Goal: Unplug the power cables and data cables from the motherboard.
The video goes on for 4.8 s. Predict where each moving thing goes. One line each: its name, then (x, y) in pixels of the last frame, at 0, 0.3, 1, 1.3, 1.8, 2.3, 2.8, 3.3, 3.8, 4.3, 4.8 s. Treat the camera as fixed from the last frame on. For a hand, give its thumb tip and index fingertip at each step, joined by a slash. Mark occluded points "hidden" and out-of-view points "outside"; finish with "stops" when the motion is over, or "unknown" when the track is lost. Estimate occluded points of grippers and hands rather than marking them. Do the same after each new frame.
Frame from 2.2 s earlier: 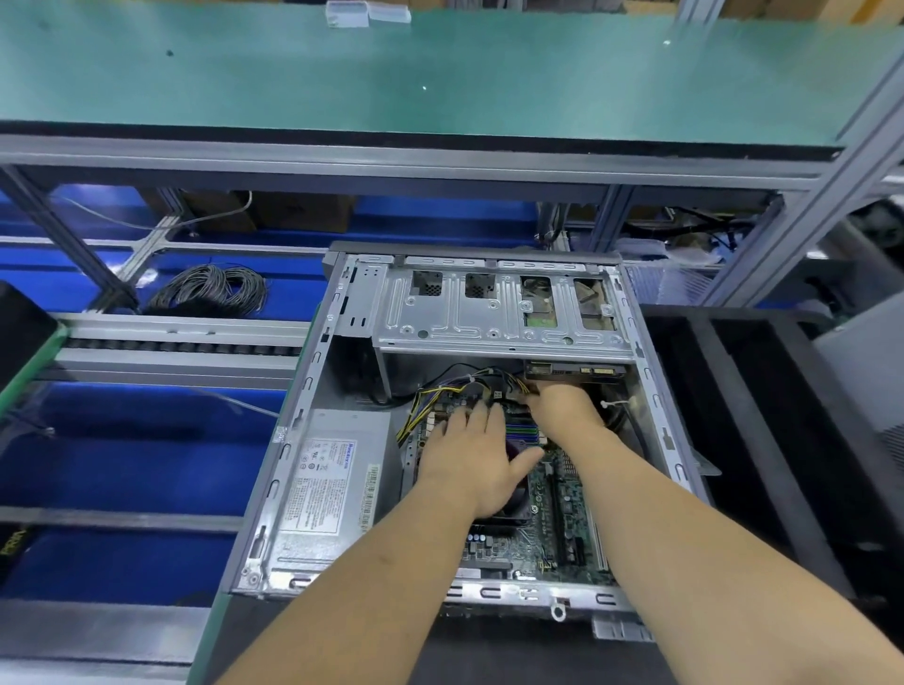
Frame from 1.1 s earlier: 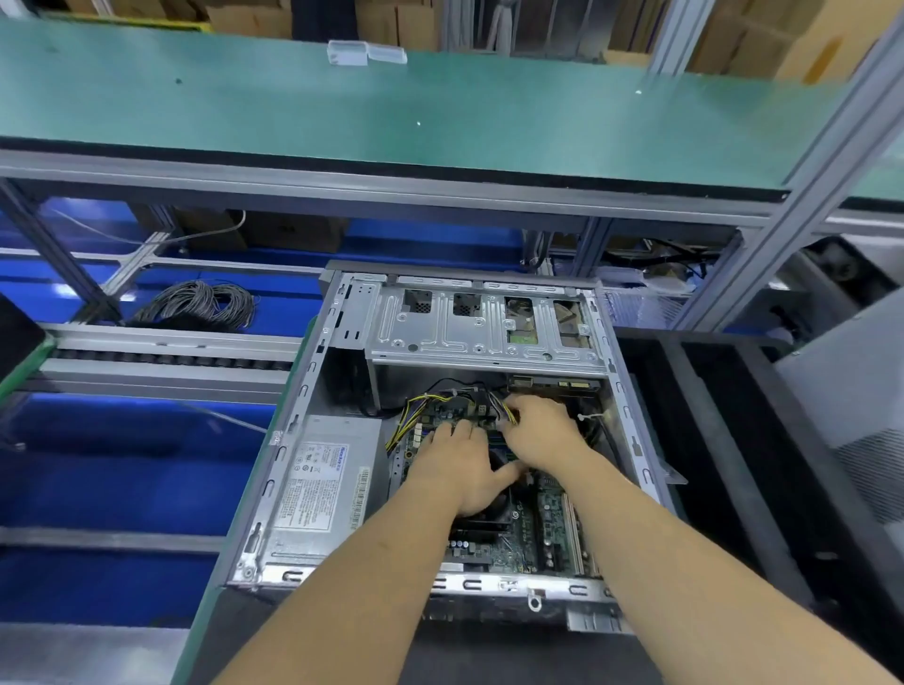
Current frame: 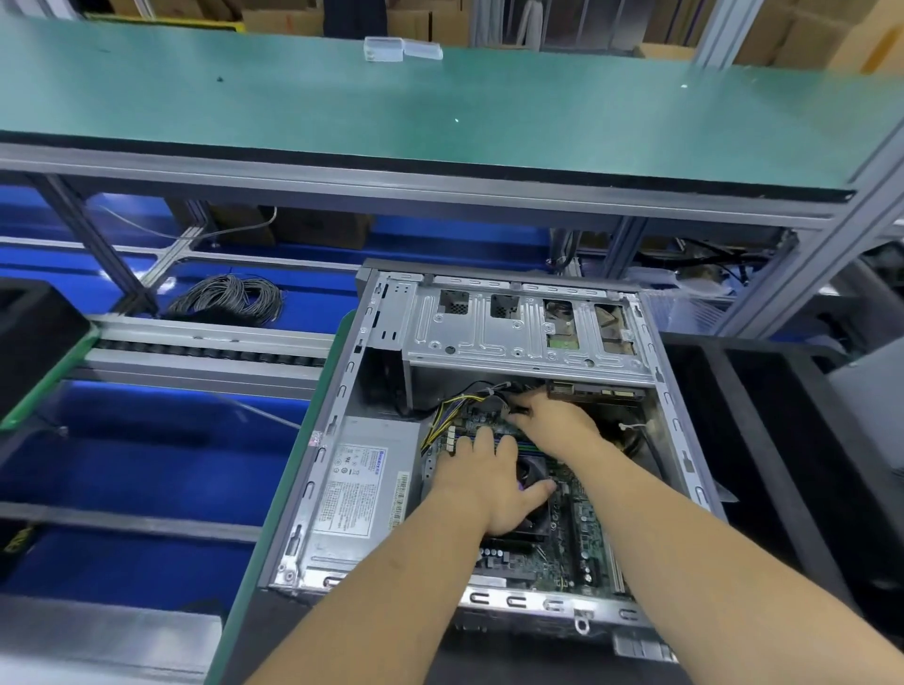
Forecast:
yellow and black power cable bundle: (477, 397) (472, 397) (473, 396) (472, 396) (474, 396) (464, 388) (458, 387) (458, 385) (448, 380) (447, 380) (467, 390)
left hand: (549, 484)/(503, 445) (549, 484)/(505, 446) (552, 483)/(506, 446) (551, 482)/(505, 444) (553, 484)/(506, 435) (539, 485)/(483, 433) (528, 494)/(486, 432) (529, 492)/(487, 433) (535, 497)/(489, 435) (532, 497)/(487, 438) (498, 475)/(481, 455)
right hand: (509, 413)/(514, 398) (503, 413)/(507, 399) (509, 413)/(514, 413) (509, 406)/(521, 409) (507, 415)/(519, 434) (479, 413)/(475, 423) (463, 407)/(475, 420) (471, 395)/(485, 402) (463, 400)/(456, 390) (453, 415)/(450, 410) (506, 436)/(490, 438)

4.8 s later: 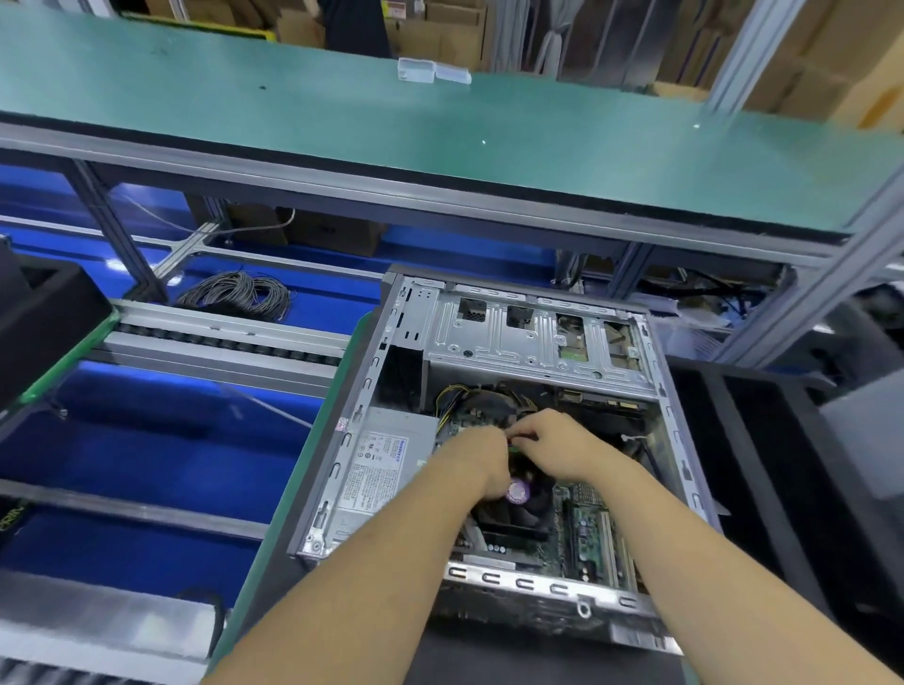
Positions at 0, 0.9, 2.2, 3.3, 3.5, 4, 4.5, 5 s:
black data cable with white tag: hidden hidden (589, 460) (569, 430) (569, 429) (572, 434) stops
left hand: (507, 475)/(491, 456) (545, 514)/(524, 443) (563, 525)/(534, 443) (569, 535)/(539, 446) (567, 537)/(538, 447) stops
right hand: (515, 441)/(499, 442) (605, 506)/(587, 499) (628, 467)/(608, 462) (604, 447)/(591, 429) (604, 445)/(593, 438) (618, 449)/(597, 447) (608, 451)/(596, 430) (610, 447)/(598, 435)

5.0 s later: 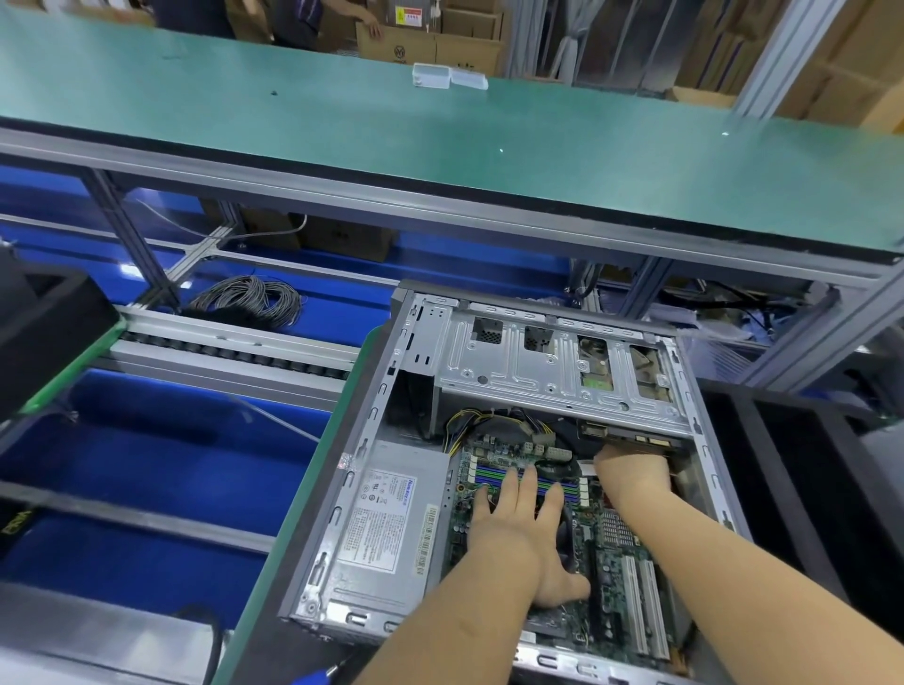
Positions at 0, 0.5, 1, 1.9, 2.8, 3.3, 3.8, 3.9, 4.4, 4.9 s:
black data cable with white tag: (588, 468) (583, 471) (588, 496) (596, 502) stops
left hand: (582, 584)/(557, 480) (580, 581)/(554, 480) (588, 591)/(549, 475) (573, 516)/(545, 499) (582, 524)/(559, 481) stops
right hand: (632, 478)/(619, 464) (629, 485)/(616, 462) (613, 510)/(614, 512) (591, 635)/(607, 620) (589, 616)/(591, 623) (586, 611)/(588, 614) (573, 615)/(580, 616) (573, 617)/(580, 618) (580, 614)/(585, 617) (645, 592)/(653, 604)

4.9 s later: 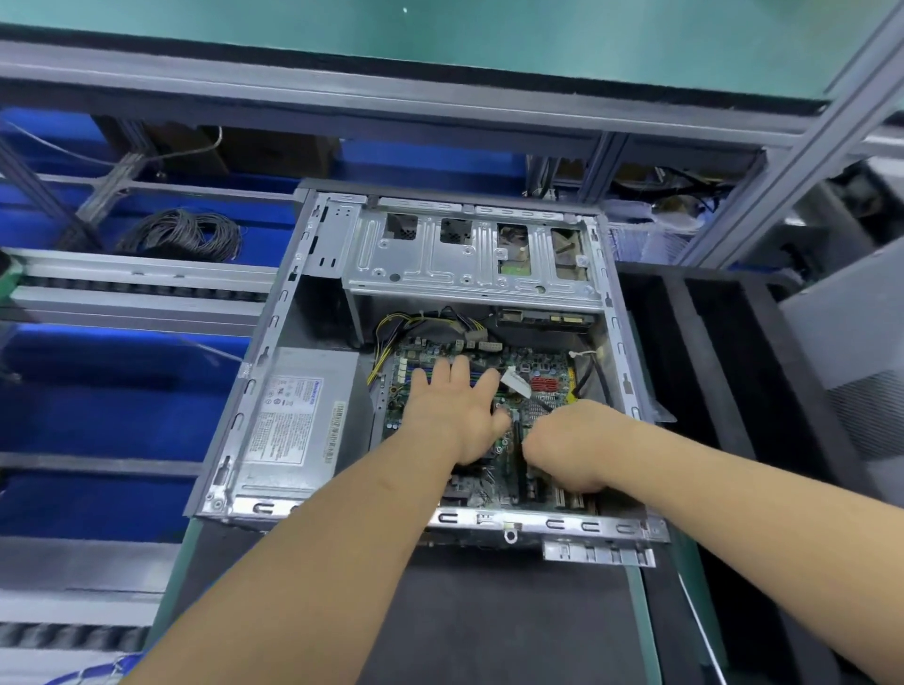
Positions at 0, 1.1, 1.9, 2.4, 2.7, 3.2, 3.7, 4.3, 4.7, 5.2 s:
short black fan cable with white tag: hidden hidden hidden (412, 470) (412, 470) (393, 482) (394, 492) (391, 475) stops
left hand: (500, 406)/(485, 373) (499, 408)/(486, 374) (498, 395)/(480, 385) (395, 336)/(396, 348) (397, 341)/(390, 353) (396, 343)/(385, 354) stops
right hand: (561, 455)/(563, 462) (562, 490)/(566, 493) (494, 446)/(511, 444) (399, 431)/(405, 417) (405, 442)/(415, 442) (393, 468)/(387, 469) (405, 468)/(382, 484) (434, 480)/(412, 495) (434, 471)/(426, 485) (422, 467)/(418, 473)

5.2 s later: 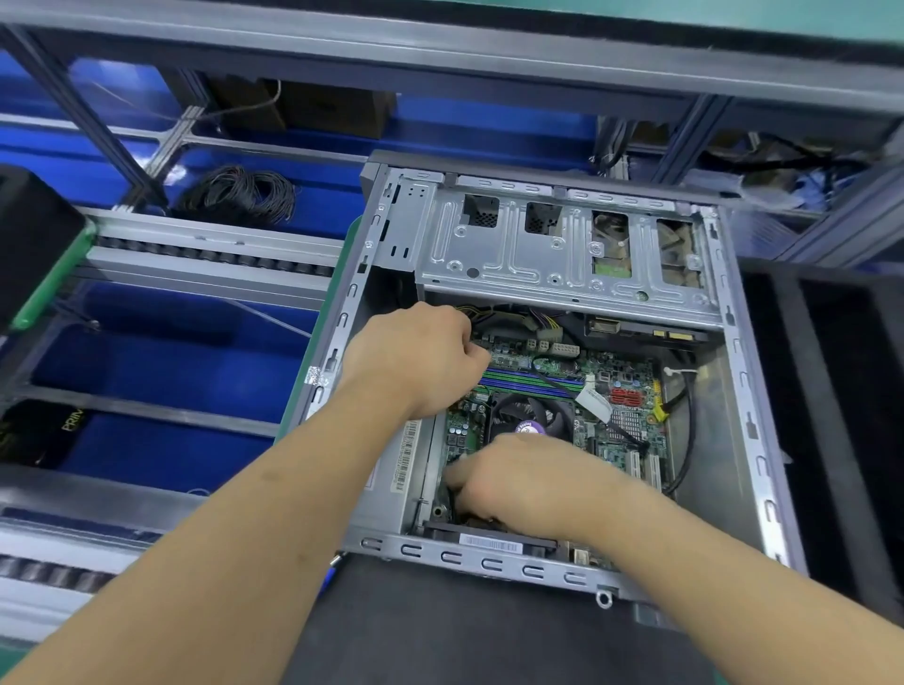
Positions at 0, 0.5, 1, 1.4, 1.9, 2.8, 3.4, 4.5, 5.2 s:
open desktop computer case: (537, 370) (537, 370) (537, 370) (537, 370) (537, 370) (537, 370) (537, 370) (537, 370) (546, 398)
yellow and black power cable bundle: (489, 321) (495, 322) (488, 316) (491, 317) (493, 320) (488, 322) (489, 302) (593, 478) hidden
black data cable with white tag: (595, 404) (595, 404) (595, 404) (595, 404) (595, 404) hidden hidden (654, 476) hidden
short black fan cable with white tag: (455, 494) (473, 464) (486, 469) stops
left hand: (468, 343)/(452, 359) (469, 347)/(453, 359) (445, 293)/(447, 323) (431, 307)/(445, 309) (447, 313)/(443, 335) (435, 313)/(432, 345) (438, 320)/(433, 349) (468, 338)/(470, 354) (383, 330)/(383, 287)
right hand: (494, 487)/(490, 495) (476, 443)/(447, 439) (510, 380)/(498, 364) (505, 363)/(504, 382) (473, 394)/(461, 383) (504, 340)/(509, 351) (491, 341)/(484, 346) (641, 390)/(617, 392) (471, 455)/(492, 487)

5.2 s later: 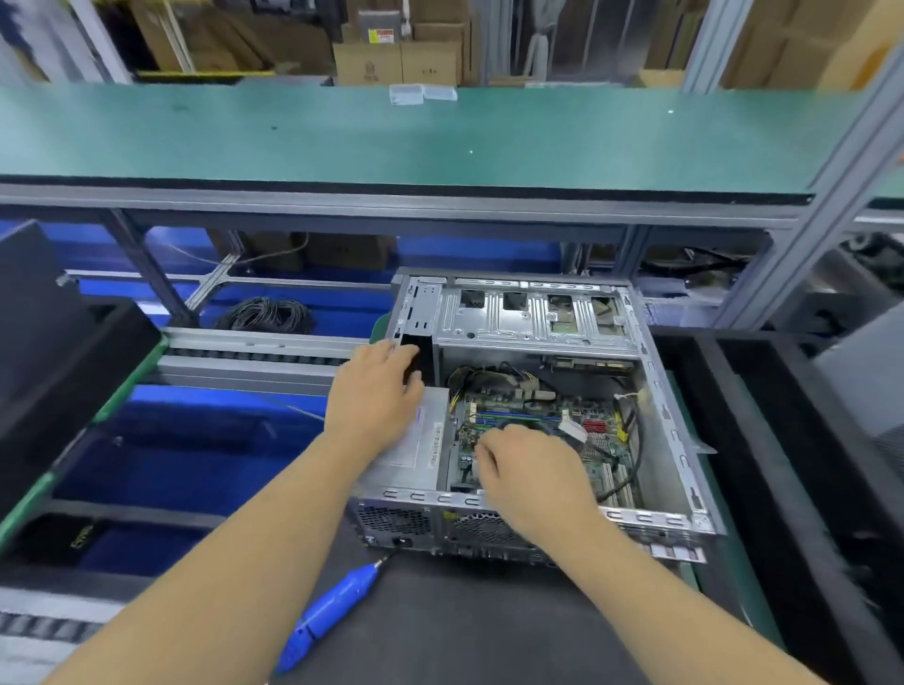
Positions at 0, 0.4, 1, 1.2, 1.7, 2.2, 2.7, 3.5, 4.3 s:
open desktop computer case: (525, 404) (522, 396) (493, 392) (491, 390) (472, 388) (478, 394) (486, 397) (488, 403) (480, 410)
left hand: (414, 371)/(412, 346) (390, 372)/(381, 339) (382, 375)/(355, 352) (374, 381)/(357, 336) (384, 426)/(336, 387) (412, 382)/(406, 349) (475, 446)/(430, 392) (467, 399)/(441, 357) (601, 398)/(586, 399)
right hand: (479, 439)/(496, 465) (509, 472)/(526, 502) (576, 427)/(582, 389) (587, 423)/(633, 382) (601, 390)/(603, 340) (611, 394)/(653, 375) (622, 352)/(620, 333) (612, 366)/(639, 338) (772, 533)/(768, 542)

